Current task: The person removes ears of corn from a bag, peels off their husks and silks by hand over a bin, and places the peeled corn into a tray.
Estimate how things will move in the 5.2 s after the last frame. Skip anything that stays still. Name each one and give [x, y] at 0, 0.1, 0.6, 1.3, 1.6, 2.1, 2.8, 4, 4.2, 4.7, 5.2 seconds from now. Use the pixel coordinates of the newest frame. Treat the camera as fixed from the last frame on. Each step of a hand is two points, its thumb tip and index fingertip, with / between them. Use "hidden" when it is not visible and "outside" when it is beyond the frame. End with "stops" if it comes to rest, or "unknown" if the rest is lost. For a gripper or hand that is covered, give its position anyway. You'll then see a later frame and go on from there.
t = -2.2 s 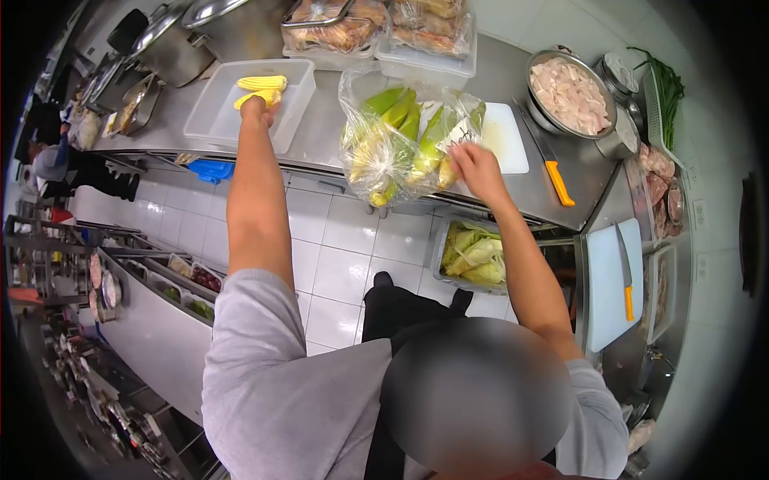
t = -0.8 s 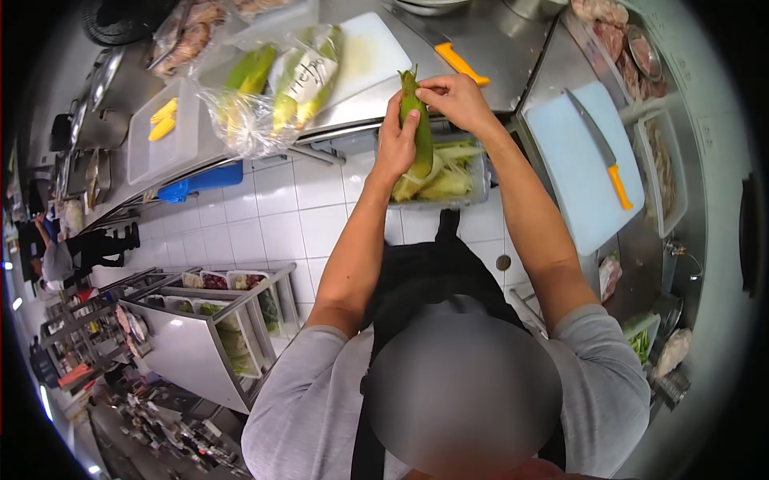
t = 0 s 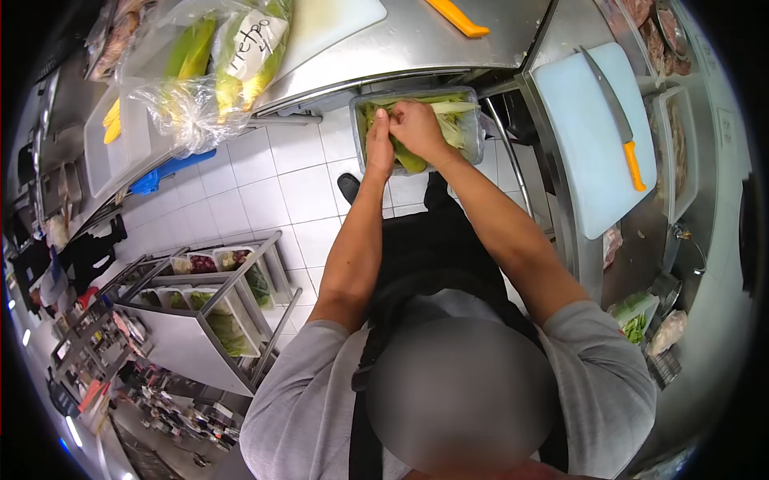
ear of corn: [402, 144] [402, 143] [396, 136] [399, 137] [386, 136] [376, 124] [395, 119] [414, 116] [428, 112] [430, 132] [443, 133]
left hand: [379, 111]/[394, 110] [370, 112]/[392, 110] [373, 99]/[383, 98] [374, 104]/[384, 108] [348, 121]/[366, 119] [312, 115]/[333, 111] [366, 87]/[382, 88] [371, 102]/[391, 109] [387, 104]/[408, 113] [373, 113]/[388, 117] [390, 103]/[374, 109]
right hand: [391, 115]/[396, 113] [386, 115]/[392, 112] [382, 109]/[382, 106] [391, 96]/[386, 103] [407, 98]/[399, 103] [432, 112]/[436, 121] [379, 100]/[385, 97] [428, 109]/[438, 121] [415, 113]/[419, 125] [436, 145]/[439, 141] [459, 146]/[458, 137]

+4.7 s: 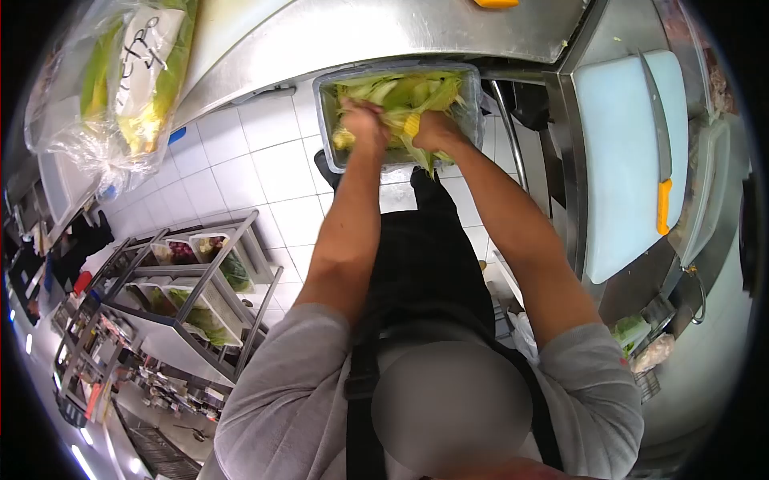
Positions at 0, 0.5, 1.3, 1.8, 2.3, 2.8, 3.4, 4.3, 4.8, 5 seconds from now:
ear of corn: [416, 124] [433, 126] [437, 136] [435, 112] [393, 112] [377, 97] [383, 96] [378, 110] [396, 178] [354, 293]
left hand: [343, 98]/[362, 103] [365, 86]/[344, 92] [396, 95]/[374, 79] [408, 106]/[400, 98] [409, 103]/[399, 104] [387, 113]/[367, 110] [385, 103]/[371, 102] [391, 116]/[377, 110] [406, 201]/[403, 185] [398, 203]/[395, 189]
right hand: [423, 142]/[428, 135] [452, 144]/[452, 132] [459, 147]/[457, 130] [427, 137]/[431, 131] [413, 114]/[414, 110] [385, 118]/[388, 89] [391, 113]/[401, 100] [396, 99]/[401, 85] [413, 78]/[419, 98] [409, 85]/[410, 87]

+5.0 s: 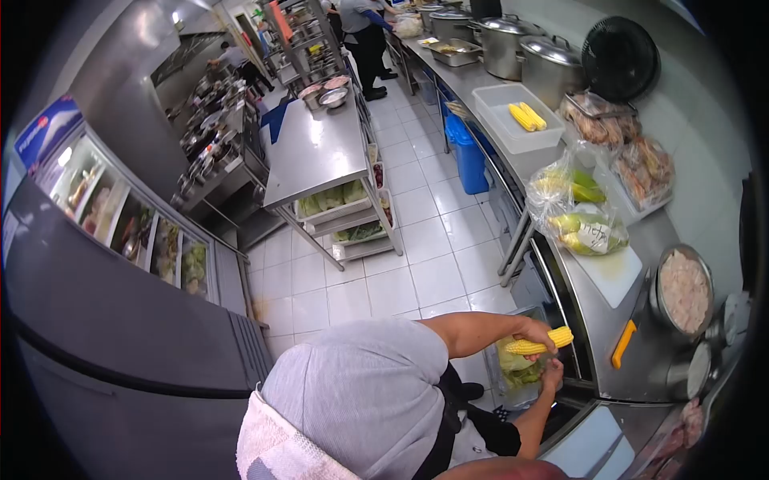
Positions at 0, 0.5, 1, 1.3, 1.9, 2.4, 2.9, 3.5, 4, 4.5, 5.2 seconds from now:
ear of corn: [538, 342] [546, 309] [556, 303] [563, 275] [587, 308] [547, 154] [527, 117] [501, 118] stops
left hand: [552, 354]/[549, 353] [560, 289]/[555, 285] [535, 331]/[533, 320] [551, 280]/[555, 298] [584, 315]/[573, 321] [548, 155]/[546, 170] [521, 108]/[522, 111] [472, 289]/[475, 280] [321, 342]/[323, 341] [395, 290]/[402, 284] [514, 273]/[507, 273]
right hand: [556, 355]/[551, 358] [559, 326]/[557, 321] [625, 287]/[625, 280] [595, 294]/[587, 309] [604, 314]/[587, 296] [561, 311]/[550, 323] [519, 396]/[503, 402] [519, 389]/[533, 390] [368, 465]/[365, 462] [448, 441]/[452, 440] [567, 363]/[558, 364]

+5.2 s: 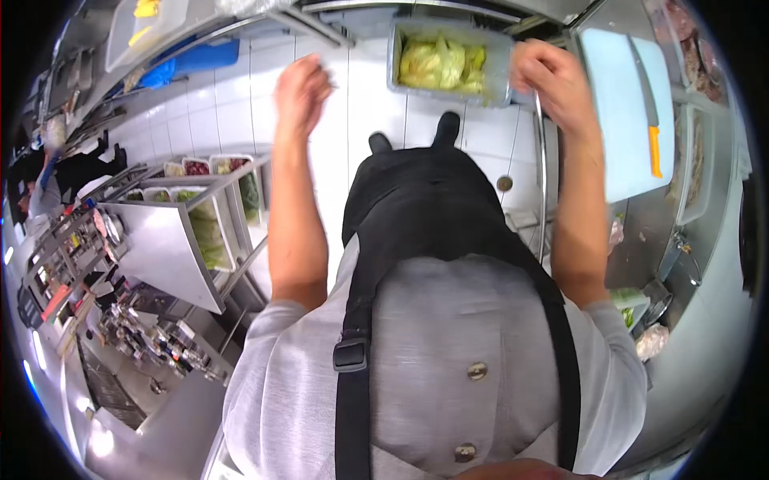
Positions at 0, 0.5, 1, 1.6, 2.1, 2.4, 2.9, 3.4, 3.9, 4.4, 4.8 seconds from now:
left hand: [328, 67]/[325, 76] [347, 28]/[348, 18] outside outside unknown
right hand: [523, 62]/[514, 72] [447, 13]/[441, 7] outside outside unknown

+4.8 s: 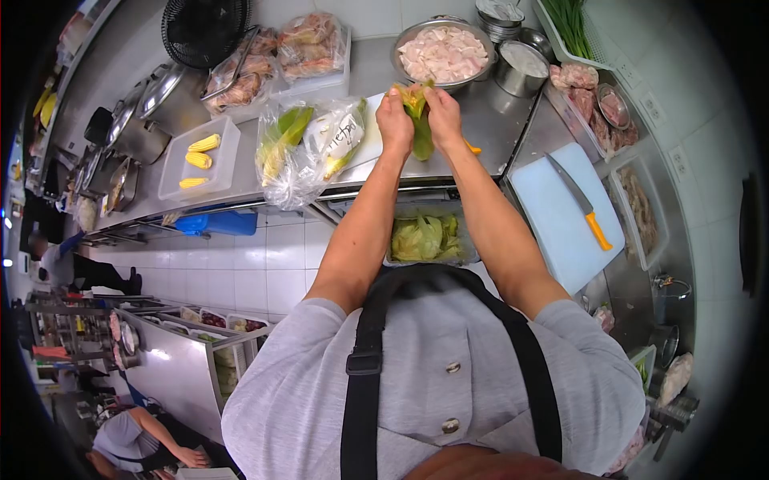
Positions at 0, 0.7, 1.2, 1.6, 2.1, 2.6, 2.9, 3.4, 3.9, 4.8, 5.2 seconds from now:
ear of corn: [418, 122] [397, 121] [380, 140] [399, 118] [423, 138] [446, 183] [459, 224] [430, 234] [441, 239] [449, 236] [450, 240]
left hand: [393, 88]/[410, 87] [357, 102]/[371, 98] [320, 102]/[331, 101] [392, 70]/[396, 86] [413, 92]/[422, 109] [415, 130]/[423, 145] [418, 176]/[431, 195] [402, 220]/[412, 224] [403, 219]/[408, 232] [442, 241]/[447, 231] [437, 245]/[439, 233]
right hand: [422, 87]/[415, 92] [439, 97]/[430, 101] [449, 145]/[441, 163] [420, 121]/[415, 135] [437, 130]/[429, 145] [448, 167]/[444, 164] [450, 218]/[443, 196] [432, 246]/[435, 243] [447, 246]/[449, 243] [464, 241]/[460, 235] [460, 246]/[462, 241]

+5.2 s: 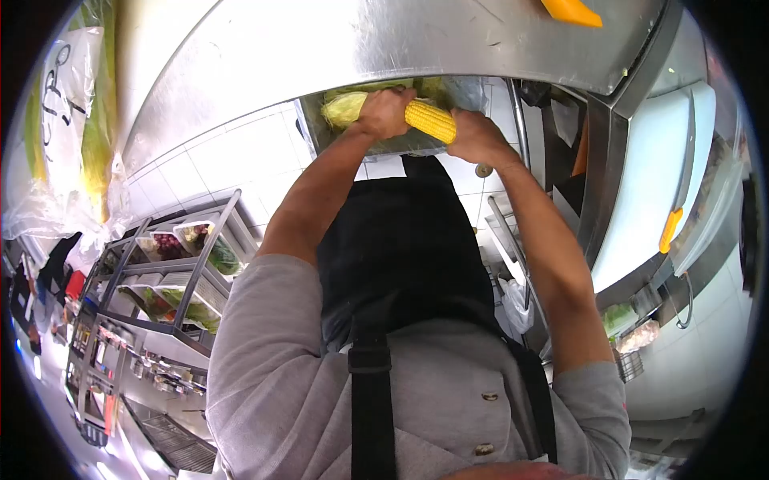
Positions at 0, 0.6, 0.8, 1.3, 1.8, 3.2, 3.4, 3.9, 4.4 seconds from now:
ear of corn: [433, 121] [413, 119] [392, 118] [394, 94] [387, 82] [404, 76] [380, 90] [400, 92] [387, 120]
left hand: [406, 122]/[410, 98] [400, 85]/[372, 84] [365, 85]/[360, 88] [378, 102]/[360, 102] [397, 109]/[372, 102] [393, 84]/[381, 103] [384, 97]/[360, 103] [389, 115]/[370, 114] [364, 120]/[382, 128]
right hand: [455, 145]/[456, 128] [423, 107]/[426, 115] [426, 111]/[423, 110] [419, 78]/[436, 72] [408, 111]/[412, 111] [419, 60]/[410, 65] [416, 96]/[410, 93] [390, 72]/[384, 83] [421, 66]/[416, 69]

